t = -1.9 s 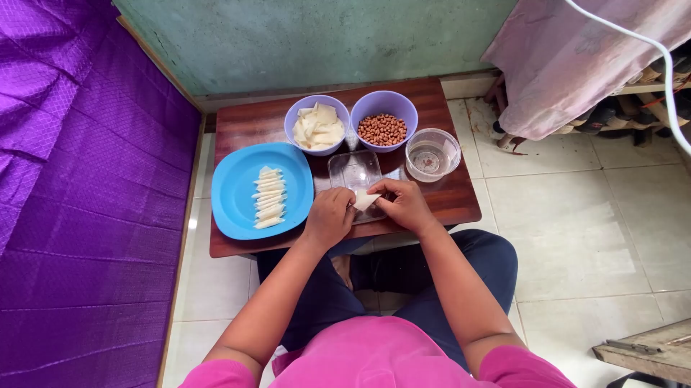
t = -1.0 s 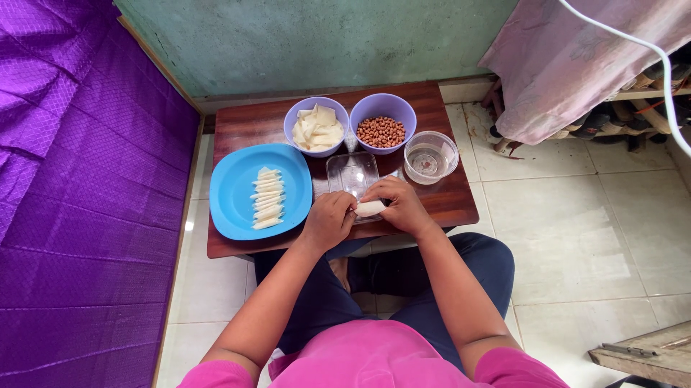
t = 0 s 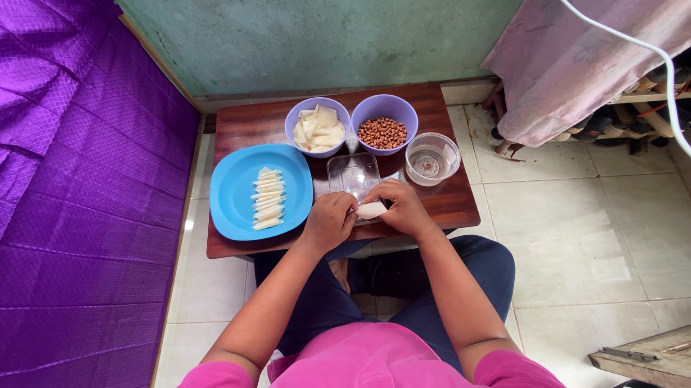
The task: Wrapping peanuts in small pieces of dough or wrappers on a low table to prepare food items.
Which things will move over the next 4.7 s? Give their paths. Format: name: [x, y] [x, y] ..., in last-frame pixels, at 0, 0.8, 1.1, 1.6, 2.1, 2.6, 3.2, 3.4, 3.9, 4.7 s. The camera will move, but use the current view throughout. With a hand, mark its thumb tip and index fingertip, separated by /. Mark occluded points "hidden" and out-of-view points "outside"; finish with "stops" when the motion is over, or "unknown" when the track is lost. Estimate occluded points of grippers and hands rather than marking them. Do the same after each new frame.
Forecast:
left hand: [356, 211]/[355, 211] [354, 209]/[355, 205] [353, 209]/[355, 206] [353, 209]/[354, 207] [353, 209]/[354, 209] [352, 209]/[353, 208] [352, 207]/[358, 203] [352, 206]/[357, 201] [349, 204]/[359, 195] [357, 208]/[358, 189]
right hand: [364, 210]/[366, 205] [363, 209]/[367, 204] [362, 210]/[366, 204] [363, 210]/[366, 203] [364, 210]/[366, 205] [364, 210]/[366, 204] [363, 209]/[365, 203] [367, 205]/[367, 196] [368, 211]/[365, 199] [369, 208]/[366, 190]

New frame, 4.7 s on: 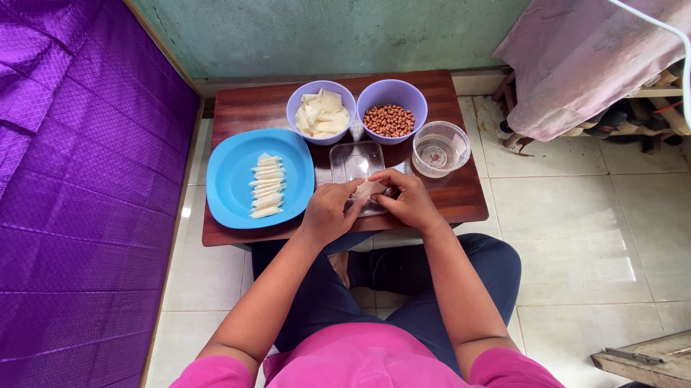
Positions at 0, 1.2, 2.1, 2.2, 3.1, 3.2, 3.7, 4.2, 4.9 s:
left hand: [362, 199]/[364, 180] [352, 198]/[358, 195] [372, 208]/[363, 194] [372, 211]/[364, 195] [365, 201]/[364, 193] [362, 199]/[365, 193] [354, 197]/[359, 195] [354, 199]/[357, 199] [352, 200]/[352, 203]
right hand: [373, 200]/[371, 182] [366, 205]/[364, 175] [374, 200]/[375, 195] [375, 200]/[375, 195] [374, 200]/[379, 200] [374, 199]/[379, 201] [374, 201]/[374, 195] [373, 201]/[374, 198] [372, 197]/[368, 186]

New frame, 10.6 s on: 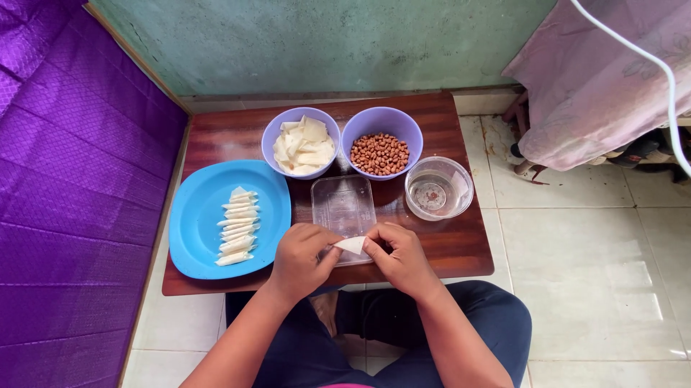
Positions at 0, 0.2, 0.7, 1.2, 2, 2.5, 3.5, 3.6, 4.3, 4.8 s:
left hand: [339, 244]/[342, 242] [345, 240]/[343, 240] [341, 237]/[348, 234] [332, 242]/[349, 233] [345, 242]/[350, 232] [343, 243]/[349, 236] [343, 244]/[345, 240] [344, 246]/[347, 240] [342, 243]/[340, 223] [331, 242]/[344, 239]
right hand: [363, 241]/[367, 252] [362, 238]/[366, 252] [363, 236]/[360, 245] [361, 243]/[356, 234] [358, 246]/[355, 228] [362, 247]/[356, 242] [359, 248]/[357, 232] [359, 246]/[357, 233] [357, 245]/[355, 242] [358, 250]/[354, 241]

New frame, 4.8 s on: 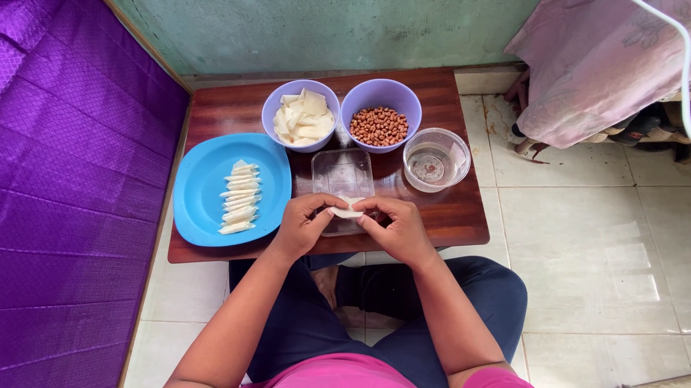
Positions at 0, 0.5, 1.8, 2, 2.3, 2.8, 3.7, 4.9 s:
left hand: [333, 212]/[345, 209] [344, 218]/[347, 210] [347, 220]/[345, 205] [349, 222]/[348, 204] [349, 222]/[347, 204] [351, 224]/[347, 201] [347, 218]/[343, 215] [350, 223]/[346, 211]
right hand: [359, 219]/[355, 211] [357, 218]/[354, 205] [349, 220]/[358, 180] [357, 216]/[356, 214] stops

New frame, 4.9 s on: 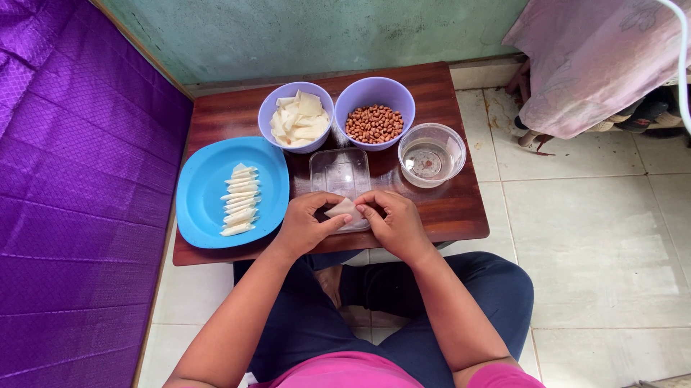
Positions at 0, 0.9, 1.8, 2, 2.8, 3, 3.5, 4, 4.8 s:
left hand: [349, 219]/[344, 206] [342, 212]/[342, 212] [340, 216]/[336, 197] [343, 216]/[340, 200] [343, 216]/[331, 168] [342, 215]/[334, 172] [331, 215]/[330, 172] [327, 214]/[330, 174] [329, 215]/[333, 177]
right hand: [358, 206]/[355, 208] [360, 209]/[353, 207] [360, 209]/[353, 202] [358, 213]/[355, 209] [355, 218]/[349, 211] [356, 217]/[350, 210] [354, 220]/[348, 213] [352, 226]/[345, 217] [352, 225]/[348, 215]

